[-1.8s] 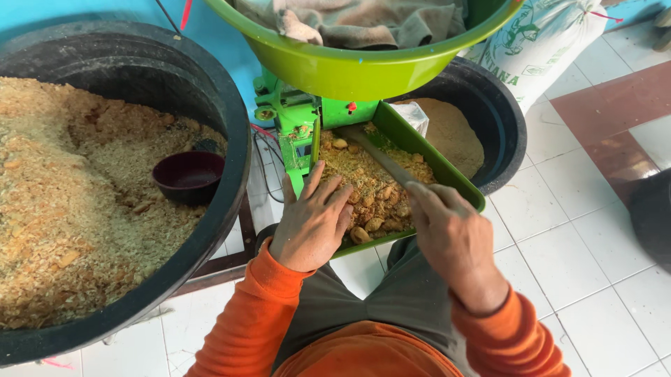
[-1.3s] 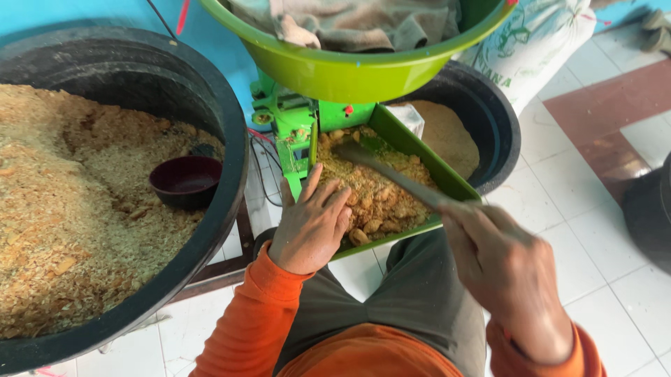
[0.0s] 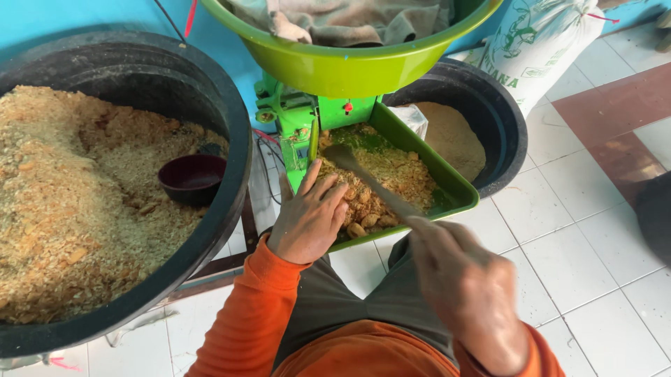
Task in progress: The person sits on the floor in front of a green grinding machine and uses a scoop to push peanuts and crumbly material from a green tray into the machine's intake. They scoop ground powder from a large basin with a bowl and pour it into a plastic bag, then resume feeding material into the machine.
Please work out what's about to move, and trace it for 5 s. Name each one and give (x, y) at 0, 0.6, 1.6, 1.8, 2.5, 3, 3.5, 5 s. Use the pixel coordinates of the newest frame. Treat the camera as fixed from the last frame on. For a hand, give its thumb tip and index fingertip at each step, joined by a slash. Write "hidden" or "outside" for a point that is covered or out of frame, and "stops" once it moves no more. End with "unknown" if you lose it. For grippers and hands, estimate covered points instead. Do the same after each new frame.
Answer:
long wooden spatula: (384, 192) (385, 186) (433, 176) (434, 176) (402, 174) (468, 175) (460, 174) (402, 156)
right hand: (411, 228)/(413, 211) (406, 213)/(410, 203) (471, 215)/(477, 209) (469, 209)/(474, 201) (440, 208)/(441, 197) (529, 189)/(535, 178) (532, 199)/(545, 187) (427, 186)/(434, 178)

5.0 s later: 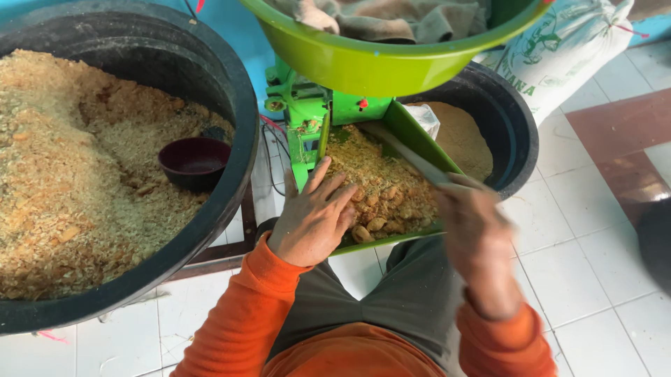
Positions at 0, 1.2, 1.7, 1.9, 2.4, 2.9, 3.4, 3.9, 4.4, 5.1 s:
long wooden spatula: (417, 161) (488, 187) (541, 205) (478, 188) (410, 187) (394, 163) (404, 157) (420, 165) (478, 188) (567, 274)
left hand: (346, 211)/(351, 186) (350, 212)/(351, 187) (352, 213)/(353, 188) (351, 214)/(352, 188) (347, 213)/(351, 188) (348, 214)/(352, 189) (349, 214)/(352, 187) (351, 212)/(351, 187) (349, 206)/(346, 185) (400, 163)/(413, 159)
right hand: (440, 195)/(449, 188) (547, 219)/(563, 203) (575, 229)/(591, 216) (554, 224)/(571, 214) (450, 209)/(468, 204) (417, 209)/(424, 202) (428, 198)/(433, 190) (459, 202)/(470, 189) (530, 219)/(548, 211) (640, 346)/(666, 340)

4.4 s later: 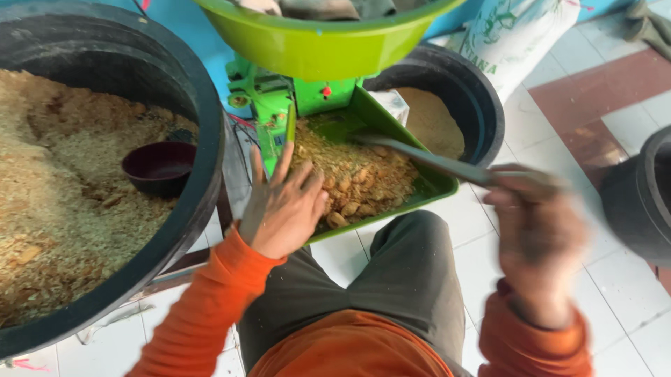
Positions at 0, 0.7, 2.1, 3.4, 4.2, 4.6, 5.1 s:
long wooden spatula: (440, 162) (527, 234) (500, 236) (478, 216) (453, 185) (426, 166) (403, 142)
left hand: (322, 195)/(317, 174) (370, 148)/(382, 143) (334, 107)/(344, 87) (398, 258)/(408, 222) (300, 188)/(315, 158) (303, 189)/(316, 161) (312, 141)/(314, 138)
right hand: (489, 186)/(505, 177) (595, 292)/(616, 283) (503, 298)/(535, 282) (490, 269)/(529, 261) (481, 233)/(510, 219) (468, 207)/(495, 194) (440, 173)/(460, 168)

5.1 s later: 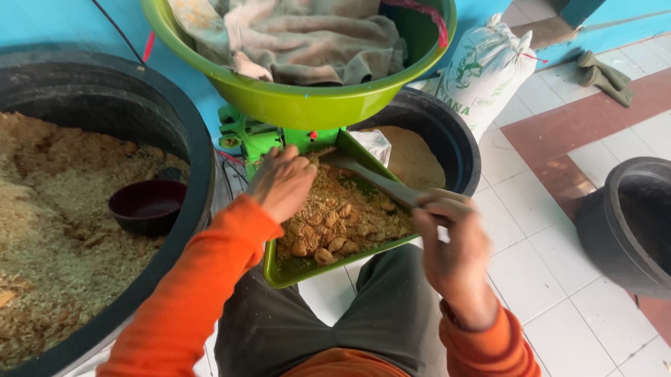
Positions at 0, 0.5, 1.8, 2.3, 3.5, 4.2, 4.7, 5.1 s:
long wooden spatula: (384, 184) (384, 197) (374, 193) (373, 208) (373, 194) (382, 194) (344, 205) (405, 198)
left hand: (299, 179)/(301, 176) (294, 184)/(289, 193) (295, 200)/(298, 198) (295, 207)/(298, 203) (293, 212)/(301, 202) (293, 212)/(303, 202) (294, 212)/(306, 198) (299, 209)/(310, 196)
right hand: (418, 213)/(436, 209) (421, 227)/(442, 223) (412, 229)/(425, 227) (418, 231)/(435, 224) (417, 236)/(427, 230) (433, 235)/(446, 228) (385, 246)/(393, 238) (457, 244)/(470, 232)

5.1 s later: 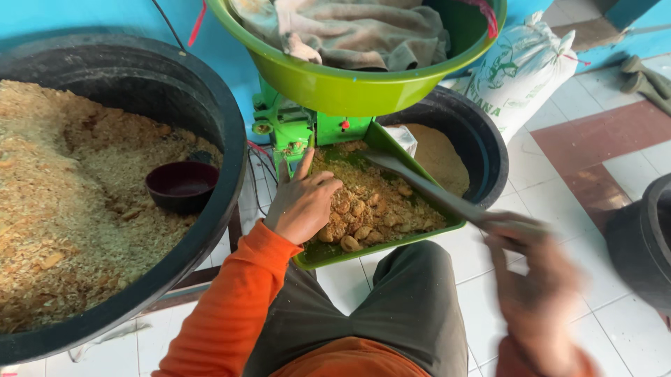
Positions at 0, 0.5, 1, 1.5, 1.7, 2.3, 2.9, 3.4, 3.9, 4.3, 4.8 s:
long wooden spatula: (436, 192) (393, 182) (453, 203) (443, 204) (428, 184) (392, 185) (467, 222) (412, 193) (378, 180) (402, 183) (383, 186)
left hand: (326, 197)/(338, 185) (342, 209)/(348, 198) (367, 213)/(368, 205) (346, 208)/(342, 195) (345, 205)/(341, 194) (336, 205)/(333, 198) (335, 158)/(337, 153) (324, 187)/(324, 187) (327, 193)/(330, 187) (334, 192)/(329, 193) (334, 196)/(330, 197)
right hand: (487, 241)/(502, 229) (420, 223)/(425, 215) (514, 246)/(524, 235) (493, 241)/(514, 236) (469, 214)/(488, 211) (421, 218)/(428, 209) (509, 265)/(530, 262) (430, 227)/(450, 223) (400, 222)/(409, 216) (432, 222)/(442, 217) (416, 213)/(422, 206)

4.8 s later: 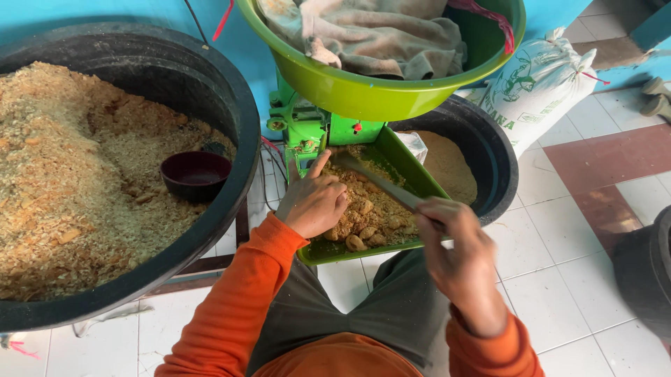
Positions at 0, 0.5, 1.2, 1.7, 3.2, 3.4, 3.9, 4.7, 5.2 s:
long wooden spatula: (390, 190) (444, 215) (419, 204) (380, 185) (426, 189) (409, 178) (530, 242) (453, 198) (426, 175)
left hand: (341, 196)/(337, 196) (340, 210)/(336, 196) (339, 214)/(330, 207) (334, 210)/(330, 204) (325, 227)/(331, 222) (325, 225)/(327, 225) (405, 225)/(431, 220) (325, 216)/(328, 214) (338, 212)/(349, 210)
right hand: (420, 218)/(427, 212) (496, 255)/(515, 252) (479, 242)/(501, 234) (404, 224)/(416, 216) (459, 226)/(479, 218) (435, 216)/(446, 206) (591, 298)/(612, 289) (496, 225)/(522, 223) (462, 201)/(479, 201)

